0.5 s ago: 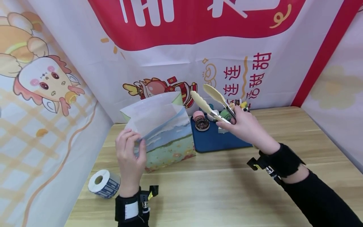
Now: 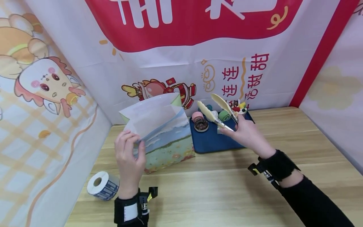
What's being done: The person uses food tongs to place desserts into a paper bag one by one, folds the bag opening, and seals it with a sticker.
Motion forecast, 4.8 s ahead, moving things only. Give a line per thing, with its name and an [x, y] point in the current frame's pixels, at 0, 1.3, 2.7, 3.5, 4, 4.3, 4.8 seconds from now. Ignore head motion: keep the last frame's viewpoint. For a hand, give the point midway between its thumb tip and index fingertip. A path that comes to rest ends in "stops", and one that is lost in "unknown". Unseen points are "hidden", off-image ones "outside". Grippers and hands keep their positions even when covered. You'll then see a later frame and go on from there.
cream-tipped food tongs: [221, 115] [227, 128] [227, 135] [228, 135] [227, 131] [225, 127] [223, 121]
white triangular cake slice: [221, 131] [221, 131] [221, 131] [222, 127] [220, 122] [218, 116] [215, 109]
left hand: [139, 140] [138, 140] [132, 135] unknown
right hand: [224, 125] [231, 135] [230, 143] [231, 141] [229, 139] [228, 136] [226, 132]

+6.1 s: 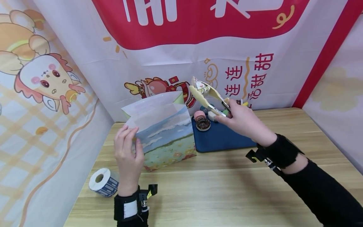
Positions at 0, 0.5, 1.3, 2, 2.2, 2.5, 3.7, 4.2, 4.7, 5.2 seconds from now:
cream-tipped food tongs: [212, 103] [198, 105] [181, 110] [179, 110] [184, 108] [192, 105] [208, 113] [207, 121] [208, 125] [209, 127]
white triangular cake slice: [201, 87] [184, 87] [165, 96] hidden hidden hidden hidden hidden hidden hidden
right hand: [217, 114] [205, 115] [190, 122] [188, 122] [192, 119] [201, 117] [213, 122] [212, 128] [212, 131] [213, 135]

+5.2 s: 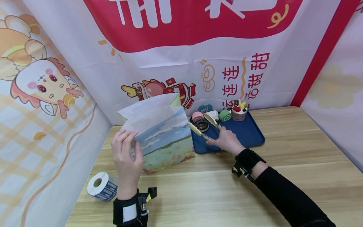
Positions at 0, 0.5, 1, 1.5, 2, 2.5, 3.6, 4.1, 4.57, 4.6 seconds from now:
cream-tipped food tongs: [206, 128] [208, 131] [209, 133] [209, 134] [209, 133] [209, 129] [207, 112] [204, 107] [196, 104] [195, 104]
chocolate sprinkle donut: [201, 125] [201, 125] [201, 125] [201, 125] [202, 126] [202, 121] [198, 100] [192, 92] [181, 87] [180, 87]
right hand: [211, 136] [212, 138] [213, 141] [213, 140] [214, 140] [214, 135] [212, 121] [208, 117] [203, 117] [202, 117]

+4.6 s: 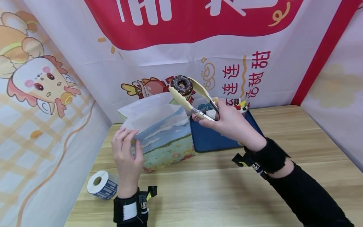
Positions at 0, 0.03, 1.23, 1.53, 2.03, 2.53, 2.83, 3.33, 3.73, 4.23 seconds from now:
cream-tipped food tongs: [196, 103] [195, 103] [171, 117] [170, 118] [172, 118] [182, 115] [192, 111] [205, 107] [217, 108] [232, 110]
chocolate sprinkle donut: [181, 86] [180, 86] [152, 104] [151, 106] hidden hidden hidden hidden hidden hidden
right hand: [203, 116] [203, 116] [184, 128] [182, 128] [185, 128] [194, 128] [203, 126] [214, 122] [223, 120] [233, 118]

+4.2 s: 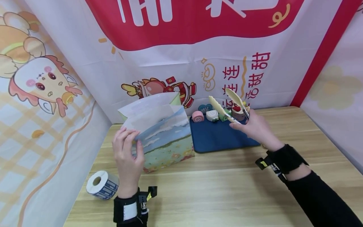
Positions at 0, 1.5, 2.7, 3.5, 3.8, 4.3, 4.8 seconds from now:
cream-tipped food tongs: [232, 110] [245, 114] [245, 117] [247, 118] [249, 118] [247, 115] [237, 110]
fruit-topped pink cake: [239, 110] [239, 110] [239, 110] [242, 109] [244, 109] [242, 106] [231, 100]
right hand: [233, 118] [245, 122] [243, 128] [246, 126] [247, 127] [246, 124] [238, 119]

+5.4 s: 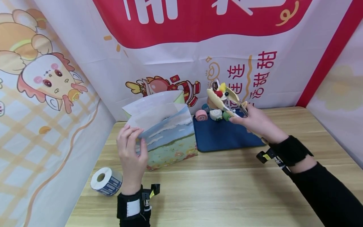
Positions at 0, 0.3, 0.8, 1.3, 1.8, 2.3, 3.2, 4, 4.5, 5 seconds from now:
cream-tipped food tongs: [229, 104] [223, 101] [215, 95] [203, 93] [185, 102] [179, 106] [194, 96] [226, 99] [230, 106] [234, 111]
fruit-topped pink cake: [220, 95] [212, 91] [202, 83] [187, 81] [168, 91] [165, 97] [148, 127] stops
right hand: [232, 114] [226, 111] [220, 105] [211, 107] [196, 116] [191, 117] [203, 109] [228, 111] [232, 116] [235, 118]

